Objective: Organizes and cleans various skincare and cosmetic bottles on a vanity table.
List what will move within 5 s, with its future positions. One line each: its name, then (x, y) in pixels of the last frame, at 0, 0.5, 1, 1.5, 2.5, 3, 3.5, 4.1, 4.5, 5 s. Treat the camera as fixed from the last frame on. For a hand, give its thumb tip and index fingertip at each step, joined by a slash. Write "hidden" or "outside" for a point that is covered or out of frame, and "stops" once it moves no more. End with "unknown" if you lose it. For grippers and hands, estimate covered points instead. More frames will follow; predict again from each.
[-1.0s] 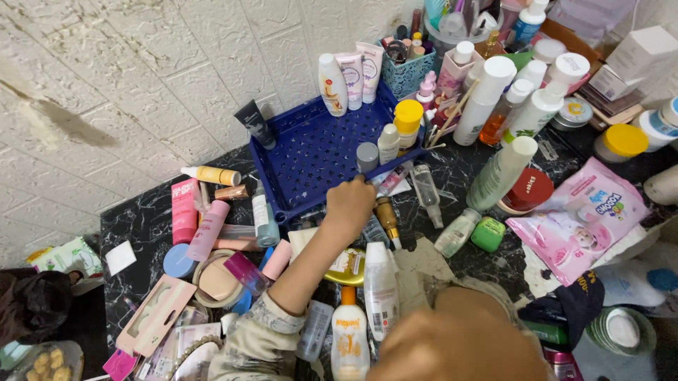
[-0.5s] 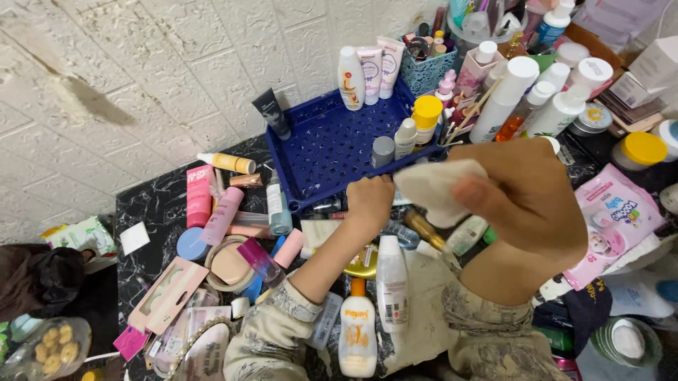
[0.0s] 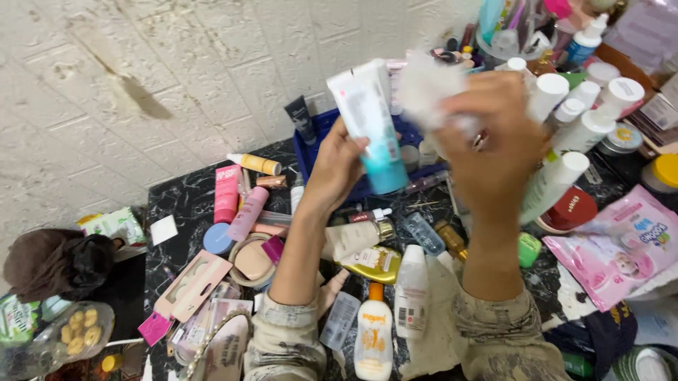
white and teal skincare tube: (368, 125) (331, 150) (321, 163) (267, 115) (295, 89) (354, 124) (357, 108) (365, 95) (360, 92) (357, 108)
white wet wipe: (429, 93) (348, 132) (335, 110) (307, 163) (334, 163) (404, 84) (477, 72) (485, 70) (466, 72) (460, 100)
left hand: (366, 138)/(372, 117) (312, 130)/(355, 122) (334, 140)/(356, 124) (271, 118)/(310, 104) (281, 118)/(332, 95) (373, 130)/(391, 121) (360, 111)/(355, 96) (362, 98)/(351, 81) (356, 84)/(342, 58) (381, 226)/(379, 207)
right hand: (427, 121)/(434, 110) (342, 156)/(331, 145) (347, 128)/(345, 110) (321, 175)/(303, 158) (325, 158)/(314, 141) (401, 75)/(408, 69) (477, 50)/(483, 53) (492, 51)/(496, 52) (470, 57)/(473, 58) (465, 84)/(472, 77)

